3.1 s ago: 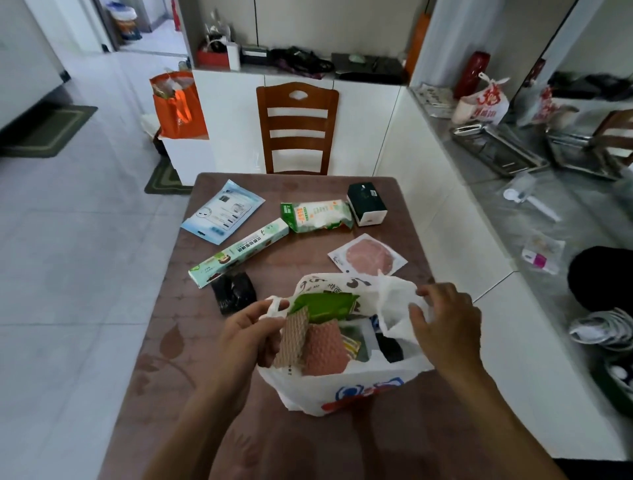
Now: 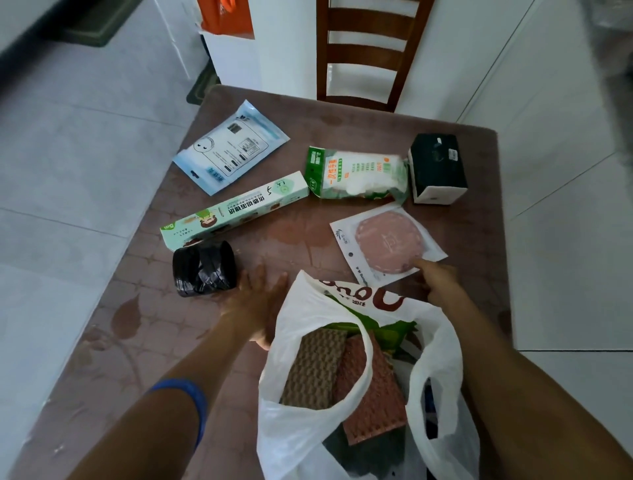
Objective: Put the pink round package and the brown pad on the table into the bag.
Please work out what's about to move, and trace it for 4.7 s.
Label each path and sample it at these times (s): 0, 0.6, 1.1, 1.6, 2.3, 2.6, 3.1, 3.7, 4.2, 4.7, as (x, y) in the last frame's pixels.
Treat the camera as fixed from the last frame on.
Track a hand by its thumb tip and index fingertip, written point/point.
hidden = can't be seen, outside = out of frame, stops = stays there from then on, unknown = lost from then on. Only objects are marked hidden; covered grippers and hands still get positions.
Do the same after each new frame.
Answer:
white printed plastic shopping bag: (364, 386) (364, 386) (386, 473) outside outside (368, 449) (363, 401) (375, 408) (349, 404) (364, 395)
pink round item in flat white package: (388, 243) (467, 260) (465, 347) (363, 476) (351, 455) stops
black roll of bags: (205, 268) (205, 268) (205, 268) (205, 268) (205, 268) (205, 268) (220, 278) (182, 392) (448, 383) (438, 389)
left hand: (272, 308)/(273, 264) (280, 309)/(268, 277) (317, 411)/(326, 383) outside outside (153, 346)/(172, 354) (216, 318)/(195, 264) outside/(147, 380) (505, 454)/(450, 384) (467, 332)/(463, 316)
right hand: (405, 263)/(412, 268) (497, 270)/(506, 266) (605, 307)/(566, 260) (363, 424)/(357, 424) (498, 417)/(565, 469) (372, 429)/(400, 454) (401, 457)/(408, 473) (551, 441)/(536, 445) outside (607, 359)/(621, 340)

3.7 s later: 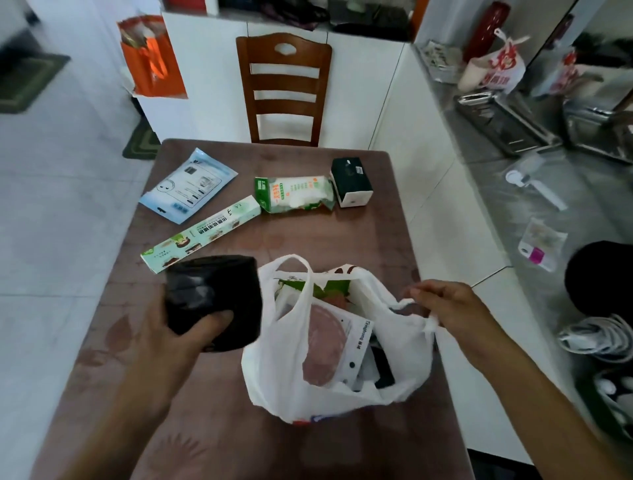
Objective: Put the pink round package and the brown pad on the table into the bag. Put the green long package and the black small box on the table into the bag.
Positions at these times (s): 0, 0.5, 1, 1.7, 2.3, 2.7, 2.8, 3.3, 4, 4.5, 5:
white printed plastic shopping bag: (336, 346) (314, 332) (326, 335) (323, 344) (323, 344) (323, 344) (323, 344) (323, 344) (335, 357) (330, 352) (323, 342)
black roll of bags: (214, 301) (375, 308) (376, 322) stops
green and white pack of disposable gloves: (294, 194) (294, 194) (294, 194) (294, 194) (283, 212) (298, 228) (310, 239) (398, 156) (347, 321) (334, 352) (310, 336)
left hand: (228, 317)/(204, 275) (403, 320)/(373, 301) (367, 254)/(365, 249) (251, 280)/(262, 235) (253, 286)/(262, 235) (251, 288)/(262, 236) (249, 287)/(261, 236) (266, 271)/(243, 240) (240, 325)/(249, 331) (259, 266)/(281, 291) (228, 272)/(257, 290)
right hand: (411, 291)/(404, 294) (463, 273)/(455, 272) (421, 242)/(420, 229) (324, 206)/(317, 192) (287, 234)/(292, 214) (306, 247)/(318, 231) (320, 249)/(325, 241) (394, 226)/(389, 200) (384, 337)/(368, 319) (348, 342)/(337, 325) (395, 302)/(393, 286)

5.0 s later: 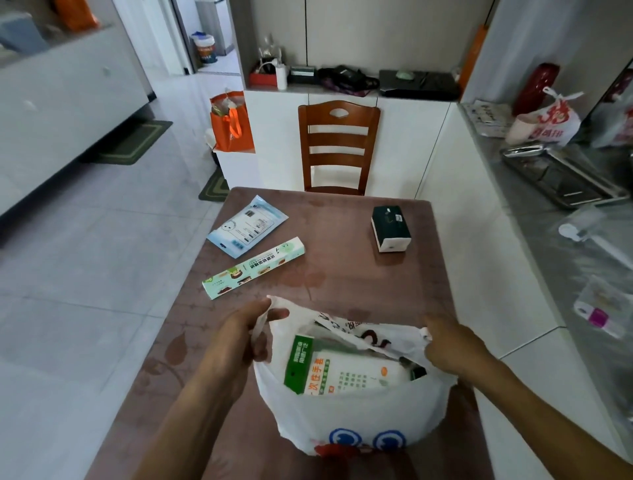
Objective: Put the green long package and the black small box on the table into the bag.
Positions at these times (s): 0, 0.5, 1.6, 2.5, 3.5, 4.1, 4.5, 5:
white printed plastic shopping bag: (354, 386) (344, 384) (363, 409) (363, 409) (343, 381) (332, 369) (338, 359) (338, 359)
long light green foil box: (254, 267) (254, 267) (257, 268) (434, 289) (339, 333) stops
left hand: (267, 300)/(289, 319) (270, 312)/(282, 310) (244, 355)/(232, 312) (299, 326)/(280, 287) (267, 322)/(266, 277) (247, 310)/(237, 273) (251, 242)/(251, 250) (279, 308)/(272, 263)
right hand: (421, 348)/(421, 331) (431, 316)/(425, 314) (266, 274)/(252, 249) (389, 316)/(395, 280) (428, 334)/(447, 301) (391, 289)/(386, 285) (379, 229)/(389, 223) (368, 241)/(384, 210)

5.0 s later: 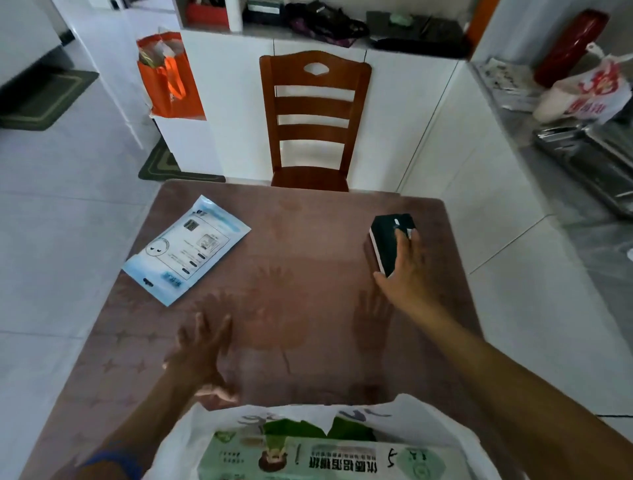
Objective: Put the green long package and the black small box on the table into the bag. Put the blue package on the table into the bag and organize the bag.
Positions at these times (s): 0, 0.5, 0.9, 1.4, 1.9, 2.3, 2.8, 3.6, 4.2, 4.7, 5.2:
white printed plastic shopping bag: (326, 445) (326, 445) (326, 445) (330, 463) (336, 467) (327, 472) (327, 472) (327, 472) (327, 472) outside outside
small dark box with white sides: (392, 241) (355, 303) (375, 299) outside outside outside stops
blue pack of disposable gloves: (186, 248) (186, 248) (186, 248) (186, 248) (186, 248) (186, 248) (186, 248) (161, 254) outside outside hidden
left hand: (240, 398)/(227, 313) (236, 383)/(220, 323) outside/(161, 399) outside outside outside (170, 449)/(145, 383) (169, 442)/(152, 362) outside/(135, 368) outside outside
right hand: (373, 275)/(398, 230) (360, 324)/(378, 283) (404, 380)/(396, 288) outside outside outside (177, 374)/(178, 335) (174, 308)/(156, 273) outside outside outside

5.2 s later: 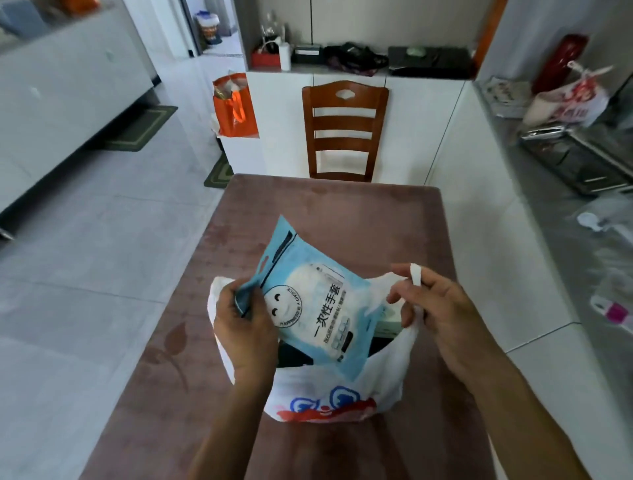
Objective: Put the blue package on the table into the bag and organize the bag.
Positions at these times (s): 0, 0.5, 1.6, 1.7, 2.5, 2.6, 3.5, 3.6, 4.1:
white printed plastic shopping bag: (321, 361) (324, 359) (316, 353) (316, 353) (322, 353) (316, 353) (314, 320) (314, 304) (326, 267)
small dark box with white sides: (293, 356) (293, 356) (293, 366) (295, 370) (275, 340) stops
blue pack of disposable gloves: (312, 299) (356, 326) (294, 318) (288, 320) (313, 313) stops
left hand: (255, 289)/(258, 285) (327, 358)/(315, 323) (295, 391)/(295, 336) (293, 396)/(296, 341) (247, 328)/(219, 296) (230, 315)/(223, 313) (240, 227)/(254, 228) (245, 202)/(258, 202) (264, 205)/(269, 210)
right hand: (397, 288)/(387, 275) (409, 303)/(423, 289) (337, 304)/(325, 301) (328, 316)/(315, 316) (399, 331)/(394, 280) (401, 319)/(417, 299) (393, 238)/(382, 238) (383, 210)/(375, 214) (391, 206)/(390, 211)

